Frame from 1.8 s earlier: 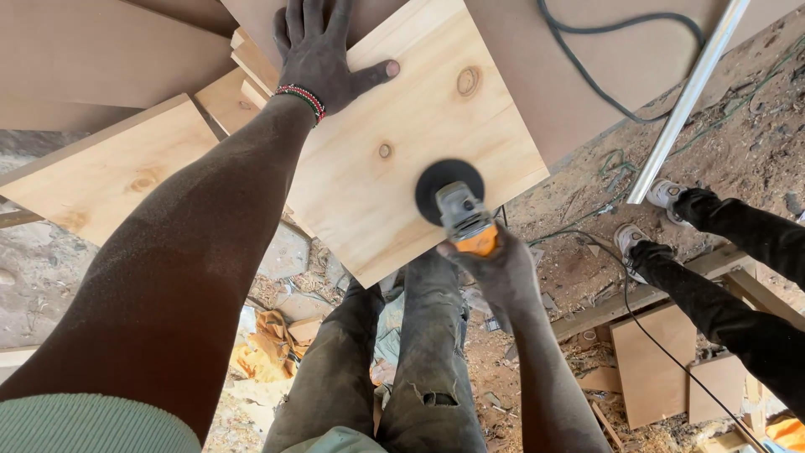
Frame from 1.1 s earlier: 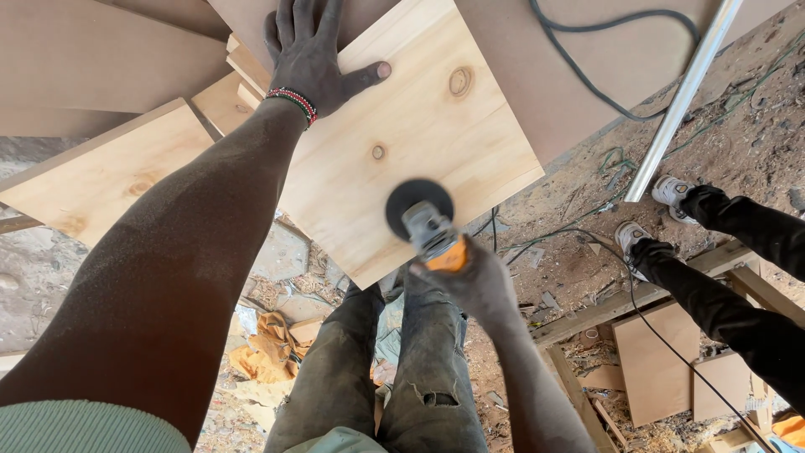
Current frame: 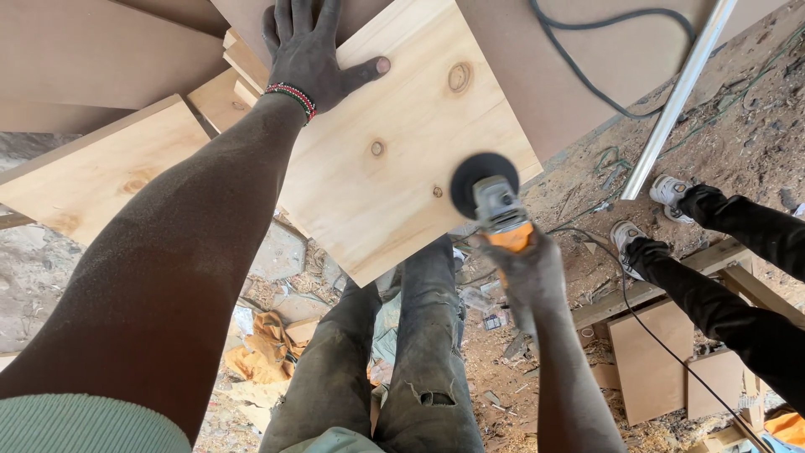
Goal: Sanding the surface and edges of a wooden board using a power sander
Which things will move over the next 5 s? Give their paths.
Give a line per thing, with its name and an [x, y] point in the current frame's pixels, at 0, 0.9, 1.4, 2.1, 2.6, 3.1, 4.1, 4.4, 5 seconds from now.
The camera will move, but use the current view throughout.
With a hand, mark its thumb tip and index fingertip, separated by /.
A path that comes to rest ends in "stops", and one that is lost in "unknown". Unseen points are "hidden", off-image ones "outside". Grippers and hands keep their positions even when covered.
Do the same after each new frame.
orange and grey angle grinder sander: [507, 232] [461, 275] [489, 257] [431, 299] [505, 242] [374, 319] [405, 298] [516, 232] [531, 226]
left hand: [390, 65]/outside [389, 61]/[342, 3] [388, 60]/[344, 5] [386, 59]/outside [386, 57]/outside [387, 59]/[341, 13] [386, 60]/outside [385, 60]/outside [386, 60]/outside
right hand: [474, 244]/[492, 232] [431, 291]/[459, 263] [456, 273]/[476, 257] [403, 318]/[431, 285] [471, 254]/[489, 249] [349, 338]/[380, 292] [381, 317]/[412, 253] [481, 243]/[502, 240] [491, 235]/[508, 237]

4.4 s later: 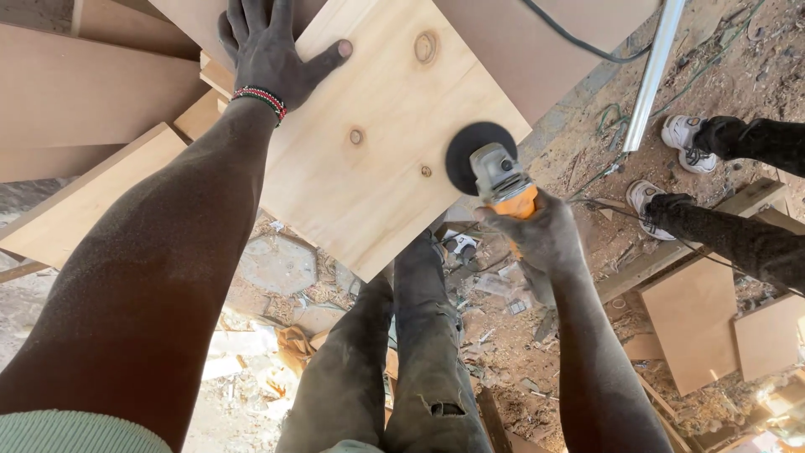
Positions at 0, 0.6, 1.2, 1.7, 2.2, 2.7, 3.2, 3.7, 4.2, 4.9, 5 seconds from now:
orange and grey angle grinder sander: [513, 200] [528, 192] [373, 328] [433, 263] [477, 215] [374, 328] [367, 279] [410, 301] [345, 254] [371, 281] [339, 243]
left hand: [349, 46]/outside [350, 45]/outside [354, 50]/[305, 16] [352, 45]/outside [352, 44]/[297, 3] [350, 44]/[312, 29] [359, 44]/[305, 2] [359, 42]/outside [354, 40]/[311, 12] [361, 44]/outside [361, 46]/outside
right hand: [477, 218]/[500, 212] [487, 207]/[506, 208] [353, 348]/[381, 294] [406, 287]/[441, 253] [439, 227]/[461, 216] [354, 354]/[380, 320] [356, 309]/[378, 273] [405, 331]/[413, 290] [347, 290]/[356, 242] [383, 310]/[384, 261] [354, 275]/[355, 229]

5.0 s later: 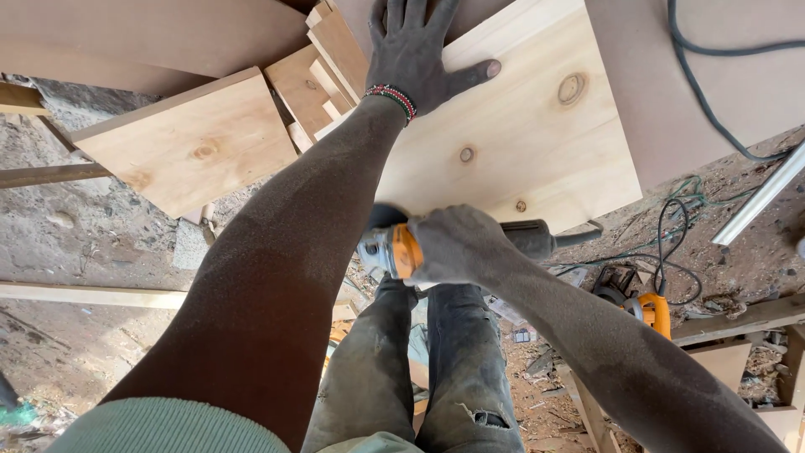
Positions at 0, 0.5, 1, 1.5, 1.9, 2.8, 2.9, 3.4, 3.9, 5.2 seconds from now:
orange and grey angle grinder sander: [405, 250] [425, 267] [452, 317] [588, 282] [491, 301] [511, 261] [451, 275] [560, 213] [434, 306] [566, 412]
left hand: [499, 68]/outside [497, 66]/outside [491, 66]/[455, 16] [486, 65]/[449, 35] [489, 62]/[449, 7] [485, 46]/outside [483, 43]/outside [467, 22]/outside [468, 25]/outside [480, 282]/[496, 238]
right hand: [412, 286]/[423, 241] [434, 298]/[440, 253] [454, 345]/[463, 301] [550, 287]/[571, 280] [457, 312]/[489, 286] [474, 273]/[504, 253] [426, 292]/[457, 265] [518, 222]/[541, 222] [417, 326]/[444, 300] [535, 409]/[545, 414]

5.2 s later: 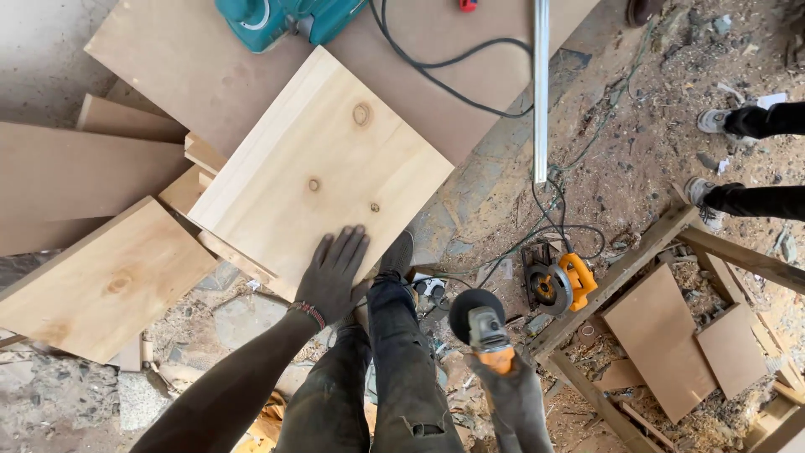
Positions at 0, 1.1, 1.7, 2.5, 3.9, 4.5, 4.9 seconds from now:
orange and grey angle grinder sander: [496, 356] [431, 205] [274, 236] [257, 221] [376, 190] [323, 291] [421, 169]
left hand: [373, 273]/[369, 234] [349, 288]/[299, 260] [358, 280]/[342, 270] [332, 269]/[313, 268] [312, 301]/[333, 283] [291, 319]/[324, 293] [285, 313]/[322, 290]
right hand: [469, 364]/[484, 367] [403, 218]/[416, 219] [243, 257]/[280, 236] [226, 242]/[265, 227] [339, 211]/[372, 210] [302, 312]/[329, 285] [389, 176]/[416, 182]

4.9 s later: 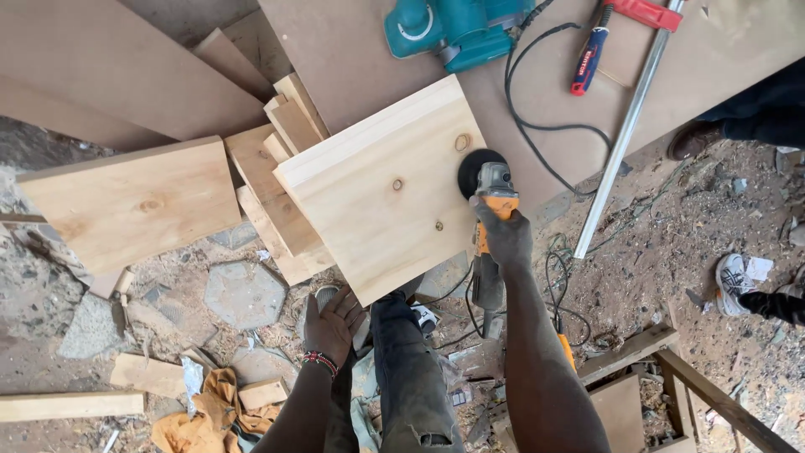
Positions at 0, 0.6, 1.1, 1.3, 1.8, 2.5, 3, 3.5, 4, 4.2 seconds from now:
orange and grey angle grinder sander: [497, 211] [435, 300] [492, 301] [397, 339] [531, 264] [422, 374] [468, 398] outside outside [666, 387]
knotty pine board: [398, 186] [398, 186] [398, 186] [398, 186] [398, 186] [398, 186] [398, 186] [416, 195] [476, 214] [458, 182]
left hand: [307, 295]/[346, 286] [397, 188]/[368, 123] [406, 176]/[365, 116] [409, 177]/[364, 116] [405, 174]/[368, 114] [462, 234]/[495, 201] [406, 305]/[421, 228] [382, 313]/[406, 252] [378, 302]/[380, 260] [378, 252]/[355, 219]
right hand: [470, 207]/[484, 220] [412, 310]/[432, 296] [472, 309]/[478, 293] [384, 355]/[400, 335] [509, 264]/[514, 265] [404, 396]/[420, 368] [448, 395]/[457, 398] [475, 442]/[482, 442] outside/[572, 439] [636, 378]/[629, 376]

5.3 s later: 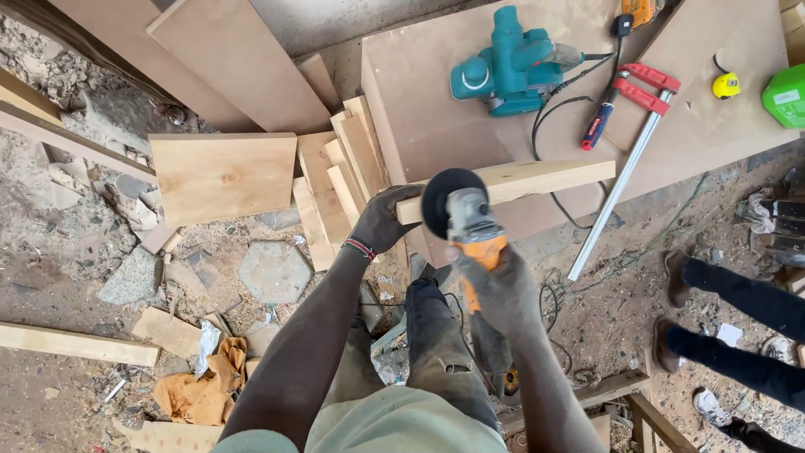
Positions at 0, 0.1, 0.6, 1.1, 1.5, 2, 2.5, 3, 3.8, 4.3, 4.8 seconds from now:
orange and grey angle grinder sander: [482, 252] [446, 259] [548, 239] [608, 215] [452, 243] [525, 230] [572, 221] [423, 253] [547, 230] [445, 245] [630, 210]
knotty pine board: [506, 185] [507, 180] [499, 169] [499, 168] [507, 178] [501, 176] [500, 175] [504, 175] [497, 183] stops
left hand: [428, 220]/[427, 191] [427, 217]/[425, 188] [424, 199]/[423, 171] [427, 202]/[427, 172] [420, 206]/[421, 179] [425, 203]/[427, 175] [424, 203]/[427, 174] [421, 206]/[422, 176] [424, 208]/[427, 179] [418, 201]/[419, 174] [424, 207]/[428, 178]
right hand: [448, 247]/[461, 255] [411, 263]/[434, 258] [514, 237]/[525, 245] [580, 193]/[584, 217] [423, 248]/[438, 251] [495, 225]/[504, 233] [542, 201]/[546, 223] [394, 258]/[419, 248] [514, 225]/[518, 234] [415, 254]/[445, 242] [595, 190]/[598, 214]

